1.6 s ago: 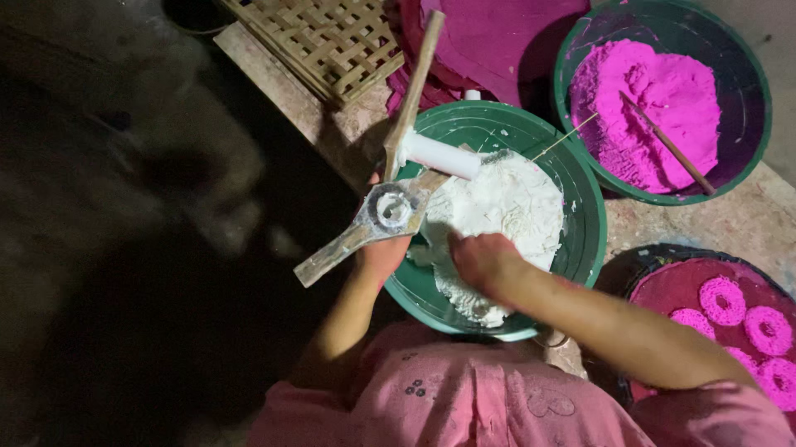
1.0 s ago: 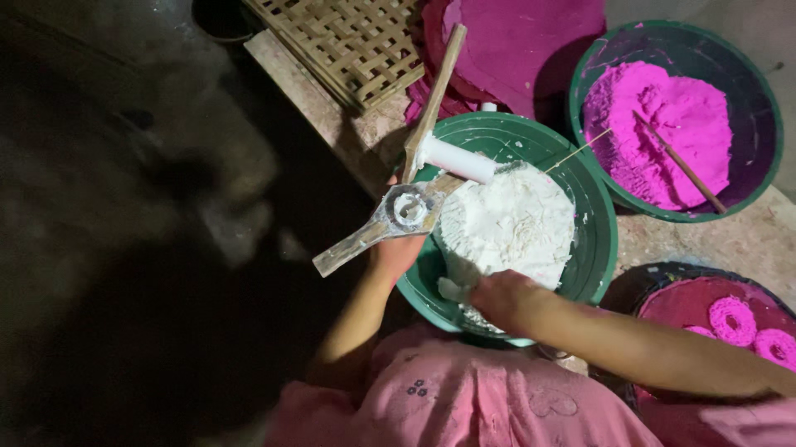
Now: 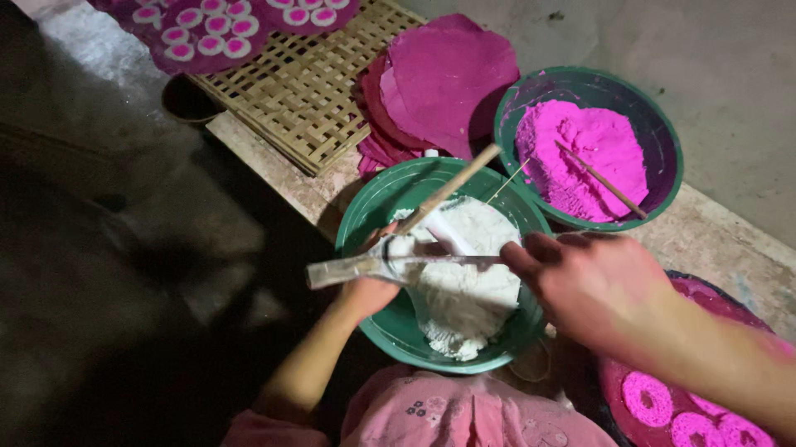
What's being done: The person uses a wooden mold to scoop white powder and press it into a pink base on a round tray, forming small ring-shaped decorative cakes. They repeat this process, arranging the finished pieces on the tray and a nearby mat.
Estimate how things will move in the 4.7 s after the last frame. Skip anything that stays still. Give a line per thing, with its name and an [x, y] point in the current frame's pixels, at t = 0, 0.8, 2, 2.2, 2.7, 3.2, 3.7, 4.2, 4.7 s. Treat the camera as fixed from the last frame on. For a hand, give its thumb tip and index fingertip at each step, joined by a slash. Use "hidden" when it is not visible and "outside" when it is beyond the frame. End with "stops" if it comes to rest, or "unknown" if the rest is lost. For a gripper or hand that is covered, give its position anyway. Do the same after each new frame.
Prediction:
wooden press mold with brass nozzle: [392, 258] [409, 230] [566, 332] [633, 394] [727, 438] [732, 432] [700, 408] [749, 385] [712, 349]
wooden press handle with white plunger: [425, 209] [431, 164] [776, 336] outside outside [780, 423] [739, 408] outside [747, 349]
wooden spatula for white dough: [458, 260] [434, 213] [463, 260] stops
left hand: [418, 265]/[411, 229] [429, 224]/[414, 197] [599, 381]/[610, 358] [664, 430]/[670, 412] outside/[778, 432] [685, 297]/[705, 316] [661, 287]/[672, 309] [733, 264]/[746, 275] [688, 242]/[698, 260]
right hand: [541, 288]/[511, 258] [480, 256]/[463, 217] outside/[754, 260] outside outside outside outside outside/[773, 445] [772, 383]/[741, 395]

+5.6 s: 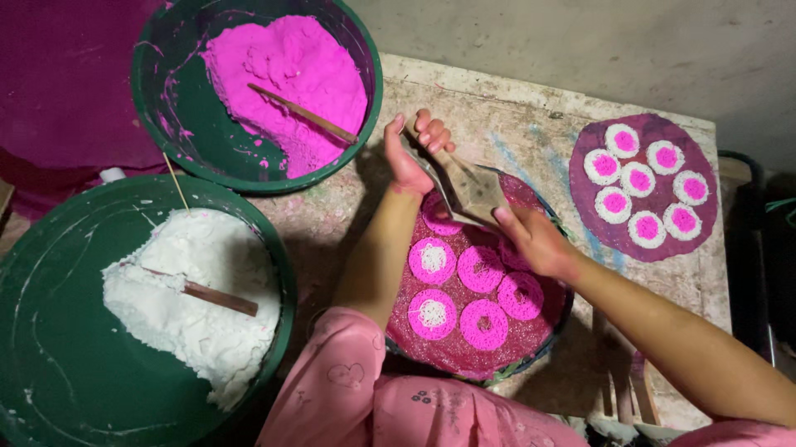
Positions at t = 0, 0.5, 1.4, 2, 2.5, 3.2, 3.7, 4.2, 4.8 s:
wooden press mold with brass nozzle: [453, 205] [460, 201] [624, 241] [456, 325] [424, 297] [469, 327] [475, 330] [496, 293] [477, 273]
wooden press handle with white plunger: [476, 187] [489, 187] [664, 261] [487, 302] [442, 280] [497, 306] [498, 315] [524, 276] [499, 261]
left hand: [401, 106]/[418, 126] [409, 113]/[458, 133] [386, 309]/[357, 270] [366, 218]/[427, 203] [336, 205]/[363, 230] [397, 228]/[413, 250] [408, 232]/[422, 256] [449, 190]/[459, 212] [445, 180]/[447, 203]
right hand: [496, 204]/[502, 223] [504, 202]/[494, 210] [670, 307]/[587, 282] [524, 310]/[507, 347] [469, 298]/[471, 291] [529, 322]/[535, 350] [525, 337]/[523, 326] [555, 295]/[548, 305] [519, 283]/[524, 282]

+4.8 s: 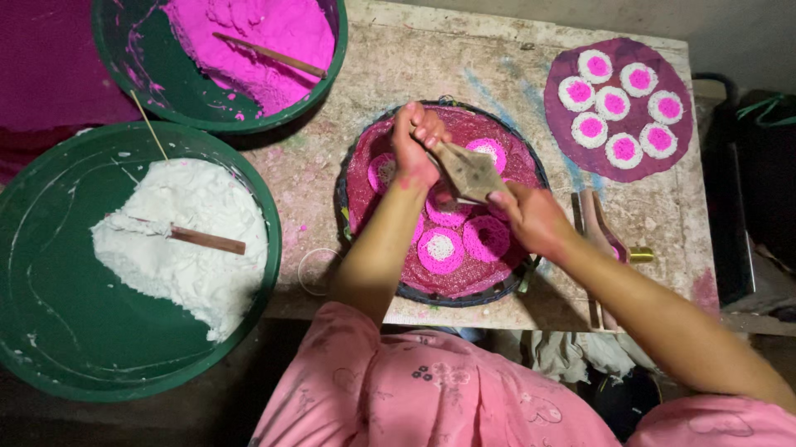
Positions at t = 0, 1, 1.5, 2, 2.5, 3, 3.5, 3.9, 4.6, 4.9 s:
wooden press mold with brass nozzle: [453, 187] [495, 225] [447, 276] [333, 412] [242, 298] [188, 296] [121, 299] [56, 320] [42, 343] [30, 345]
wooden press handle with white plunger: [473, 173] [517, 210] [485, 315] [430, 426] [258, 244] [202, 198] [80, 205] outside outside outside
wooden spatula for white dough: [190, 236] [190, 236] [190, 236] [190, 236] [190, 236] [190, 236] [190, 236] [187, 239] [182, 245] [244, 275]
left hand: [410, 92]/[416, 117] [468, 123]/[469, 146] [485, 333]/[509, 304] outside/[318, 411] [274, 333]/[285, 323] [229, 319]/[225, 293] [171, 296]/[133, 271] [88, 304]/outside [70, 313]/[1, 317] [59, 314]/outside
right hand: [494, 193]/[501, 198] [537, 234]/[539, 232] [555, 366]/[585, 283] [466, 441]/[477, 386] [285, 205]/[248, 191] [200, 303]/[186, 280] [92, 278]/[80, 261] [59, 319]/outside [216, 245]/[215, 238] [274, 263]/[280, 260]

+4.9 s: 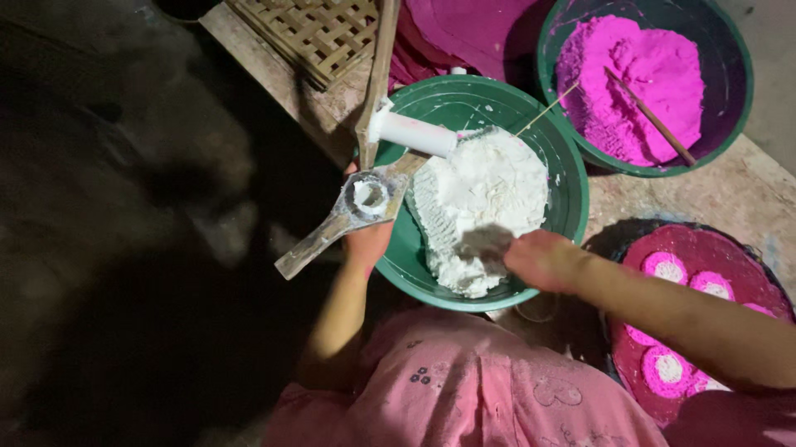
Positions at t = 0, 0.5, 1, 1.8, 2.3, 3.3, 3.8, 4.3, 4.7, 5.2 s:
wooden press mold with brass nozzle: [368, 196] [408, 212] [437, 220] [424, 170] [455, 172] outside outside [795, 393] outside outside
wooden press handle with white plunger: [371, 122] [432, 138] [489, 174] [422, 89] [511, 92] outside outside outside outside outside
wooden spatula for white dough: [488, 255] [544, 254] [478, 234] [467, 193] [460, 252] stops
left hand: [400, 191]/[366, 159] [433, 209]/[399, 162] [456, 242]/[452, 196] [435, 180]/[422, 136] [467, 207]/[483, 194] outside outside outside outside [783, 380]/outside
right hand: [523, 267]/[523, 267] [585, 273]/[554, 256] [534, 274]/[536, 268] [484, 216]/[477, 178] [561, 211]/[533, 172] outside outside outside outside outside

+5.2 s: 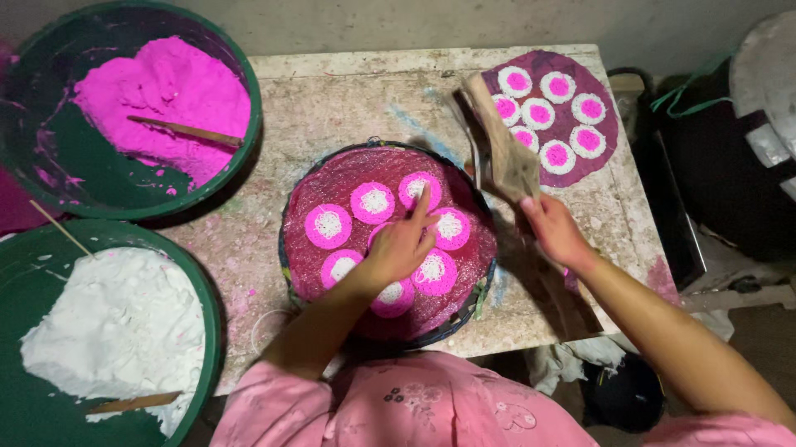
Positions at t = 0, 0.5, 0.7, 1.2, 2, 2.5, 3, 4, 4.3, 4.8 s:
wooden press mold with brass nozzle: [481, 161] [414, 96] stops
wooden press handle with white plunger: [512, 164] [393, 105] stops
dark red mesh mat with pink ring cakes: [387, 243] [389, 245] [389, 244] [389, 242] [391, 240] [392, 240] [402, 242] [389, 243] [387, 244] [549, 191]
wooden press with pink dough: [570, 283] [570, 283] [570, 283] [559, 268] [532, 318] stops
left hand: [435, 229]/[421, 183] [284, 302]/[278, 280] [285, 297]/[278, 273] [287, 243]/[282, 222] [296, 220]/[285, 196] [288, 231]/[282, 218] [294, 242]/[292, 221] [307, 209]/[292, 195] [306, 201]/[298, 199] [491, 132]/[487, 132]
right hand: [523, 198]/[522, 218] [396, 123]/[430, 90] [392, 129]/[427, 87] [534, 289]/[584, 268] [476, 242]/[489, 222] [479, 226]/[490, 208] [498, 226]/[501, 217] [487, 233]/[489, 230] [489, 233]/[492, 231] [681, 177]/[695, 169]

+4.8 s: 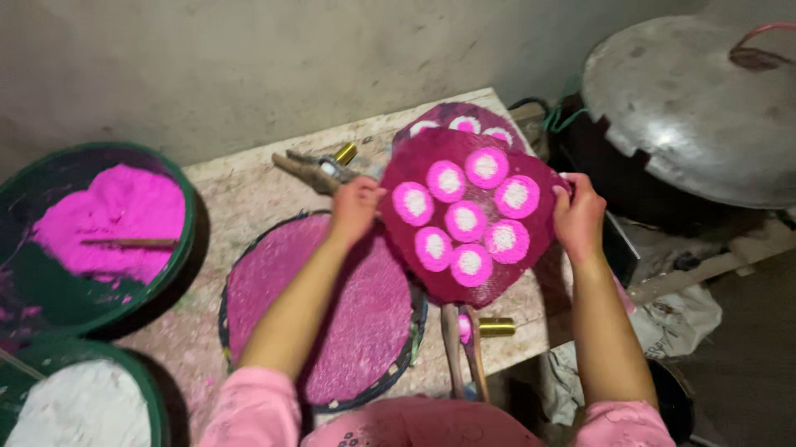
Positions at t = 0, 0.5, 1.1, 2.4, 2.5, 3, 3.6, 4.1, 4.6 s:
wooden press mold with brass nozzle: [330, 166] [330, 166] [330, 166] [330, 166] [334, 166] [317, 189] [302, 340] [306, 335] [288, 342]
wooden press handle with white plunger: [316, 178] [316, 178] [316, 178] [315, 180] [320, 180] [348, 183] [304, 306] [308, 306] [288, 313]
dark red mesh mat with pink ring cakes: [466, 220] [499, 221] stops
thin white plastic ring: hidden hidden hidden [238, 431] [248, 416] [270, 353] stops
left hand: [386, 183]/[384, 184] [433, 181]/[421, 159] [211, 420]/[211, 395] outside outside [247, 362]/[247, 346] [138, 329]/[172, 326] [168, 321]/[193, 322] [135, 327]/[166, 328]
right hand: [558, 183]/[566, 174] [580, 205]/[592, 192] [217, 250]/[225, 259] [307, 213]/[328, 172] [317, 211]/[333, 173] [330, 231]/[332, 235] [310, 316]/[342, 330] [292, 326]/[325, 323] [292, 330]/[321, 332]

